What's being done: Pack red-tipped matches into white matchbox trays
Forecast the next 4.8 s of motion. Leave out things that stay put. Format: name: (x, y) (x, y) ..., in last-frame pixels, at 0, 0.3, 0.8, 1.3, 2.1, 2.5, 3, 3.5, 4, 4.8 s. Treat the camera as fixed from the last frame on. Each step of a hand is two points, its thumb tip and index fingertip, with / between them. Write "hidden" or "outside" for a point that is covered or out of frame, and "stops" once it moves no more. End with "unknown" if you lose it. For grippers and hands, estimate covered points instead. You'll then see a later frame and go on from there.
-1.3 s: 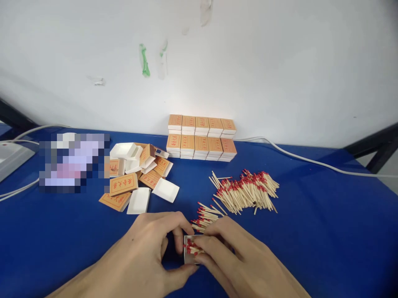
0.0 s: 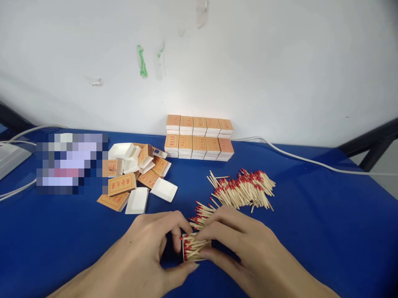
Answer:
white matchbox tray with matches: (195, 248) (198, 247) (199, 250) (204, 257) (211, 263) (210, 262) (209, 266) (207, 261) (207, 254) (201, 253)
small bunch of red-tipped matches: (203, 215) (203, 215) (203, 215) (203, 215) (203, 215) (203, 215) (205, 219) (204, 224) (203, 244) (200, 247)
left hand: (191, 261)/(189, 247) (188, 241)/(178, 245) (192, 249)/(188, 238) (185, 254)/(204, 242) (202, 268)/(209, 252) (190, 266)/(206, 244) (189, 269)/(204, 254) (189, 263)/(204, 256) (187, 257)/(172, 250) (188, 257)/(182, 247)
right hand: (202, 243)/(198, 248) (210, 238)/(201, 247) (211, 243)/(199, 250) (216, 219)/(205, 222) (214, 216)/(209, 205) (220, 210)/(222, 209) (208, 220)/(209, 218) (211, 217)/(211, 227) (204, 237)/(207, 246) (207, 248)/(207, 253)

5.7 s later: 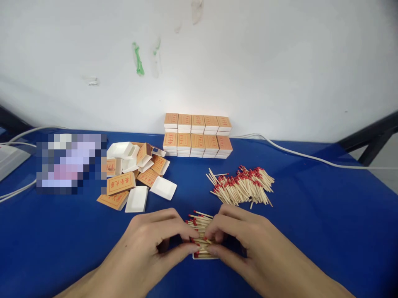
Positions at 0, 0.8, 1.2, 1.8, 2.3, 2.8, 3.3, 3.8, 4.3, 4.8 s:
white matchbox tray with matches: (203, 248) (204, 249) (204, 248) (206, 248) (214, 255) (215, 267) (207, 246) (202, 241) (203, 241) (201, 237)
small bunch of red-tipped matches: (200, 221) (200, 221) (200, 221) (200, 221) (200, 221) (200, 221) (202, 220) (199, 239) (200, 235) (200, 234)
left hand: (196, 242)/(201, 245) (198, 244)/(207, 249) (202, 254)/(208, 252) (196, 251)/(203, 244) (195, 254)/(194, 254) (191, 268)/(188, 265) (188, 251)/(178, 253) (188, 245)/(177, 243) (188, 247)/(176, 241) (187, 243)/(176, 242)
right hand: (210, 242)/(207, 247) (211, 242)/(206, 251) (212, 248)/(206, 259) (217, 243)/(214, 251) (216, 220)/(215, 229) (208, 229)/(202, 218) (211, 214)/(212, 224) (203, 236)/(203, 240) (207, 236)/(205, 235) (211, 230)/(206, 236)

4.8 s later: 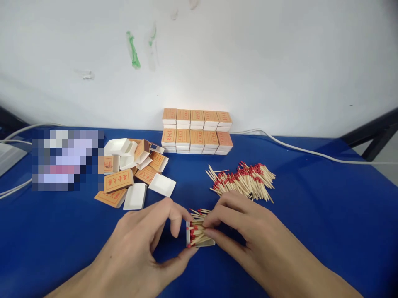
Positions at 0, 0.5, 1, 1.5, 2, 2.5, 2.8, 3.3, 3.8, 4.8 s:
white matchbox tray with matches: (200, 234) (203, 236) (204, 234) (204, 236) (203, 236) (202, 236) (203, 241) (205, 245) (202, 239) (201, 239)
few red-tipped matches: (200, 214) (200, 214) (200, 214) (200, 214) (200, 214) (200, 214) (200, 214) (209, 215) (204, 223) (199, 243)
left hand: (186, 240)/(174, 239) (193, 243)/(199, 234) (192, 233)/(200, 240) (196, 239)/(194, 233) (193, 234)/(194, 236) (190, 238)/(200, 223) (193, 243)/(201, 232) (193, 247)/(200, 235) (192, 244)/(196, 231) (190, 253)/(190, 221)
right hand: (210, 226)/(205, 233) (211, 224)/(205, 233) (211, 221)/(203, 232) (212, 224)/(202, 234) (211, 225)/(203, 236) (212, 214)/(205, 221) (221, 204)/(212, 205) (217, 213)/(215, 218) (208, 218)/(209, 225) (214, 240)/(209, 248)

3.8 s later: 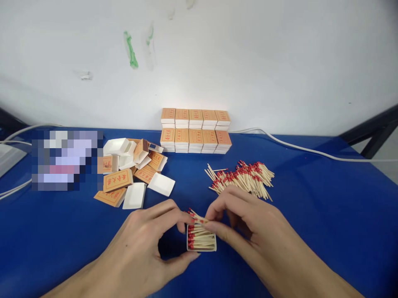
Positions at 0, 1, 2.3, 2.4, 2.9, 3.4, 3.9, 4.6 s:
few red-tipped matches: (203, 221) (198, 241) (203, 239) (203, 239) (203, 240) (203, 236) (202, 238) hidden
left hand: (191, 243)/(195, 230) (189, 251)/(189, 219) (196, 245)/(196, 247) (197, 247)/(196, 248) (198, 249)/(201, 254) (194, 258)/(193, 236) (193, 253)/(201, 235) (191, 253)/(198, 238)
right hand: (207, 216)/(208, 224) (213, 238)/(208, 246) (209, 223)/(209, 235) (208, 224)/(208, 236) (207, 229)/(208, 241) (206, 239)/(204, 236) (205, 244)/(206, 239) (204, 236)/(206, 237)

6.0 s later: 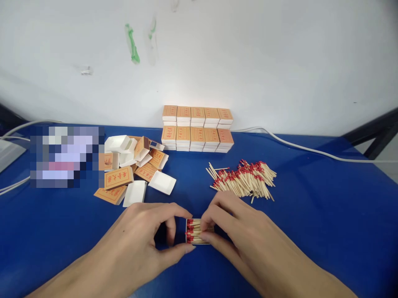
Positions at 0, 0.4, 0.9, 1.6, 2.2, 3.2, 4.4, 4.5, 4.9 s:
white matchbox tray with matches: (198, 231) (198, 231) (199, 232) (201, 233) (199, 228) (199, 229) (196, 218) stops
left hand: (188, 241)/(193, 227) (187, 240)/(192, 226) (184, 241)/(190, 231) (183, 241)/(188, 230) (184, 233)/(193, 219) (185, 235)/(190, 222) (179, 220)/(193, 199) (180, 217)/(194, 198) (171, 199)/(178, 194)
right hand: (203, 228)/(203, 233) (205, 227)/(201, 232) (193, 238)/(191, 242) (199, 236)/(192, 240) (199, 224)/(200, 229) (200, 222)/(199, 229) (199, 217)/(197, 225) (205, 210)/(203, 219) (201, 220)/(195, 193)

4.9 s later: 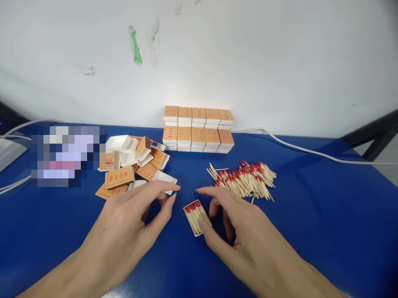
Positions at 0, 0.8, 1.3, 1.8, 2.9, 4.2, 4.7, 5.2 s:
white matchbox tray with matches: (197, 218) (181, 224) (177, 222) (169, 220) (170, 220) (170, 220) (170, 220) (178, 184)
empty white matchbox tray: (164, 180) (164, 180) (161, 179) (164, 177) (215, 226) (194, 217) (194, 217) (195, 211)
left hand: (173, 199)/(180, 194) (169, 195)/(168, 178) (151, 184)/(161, 187) (159, 183)/(162, 180) (203, 242)/(225, 234) (189, 232)/(199, 201) (168, 237)/(182, 186) (170, 198)/(183, 188)
right hand: (202, 220)/(196, 193) (188, 245)/(176, 211) (186, 240)/(176, 212) (178, 237)/(167, 209) (230, 190)/(231, 195) (223, 202)/(217, 204) (209, 221)/(204, 200) (211, 222)/(200, 222)

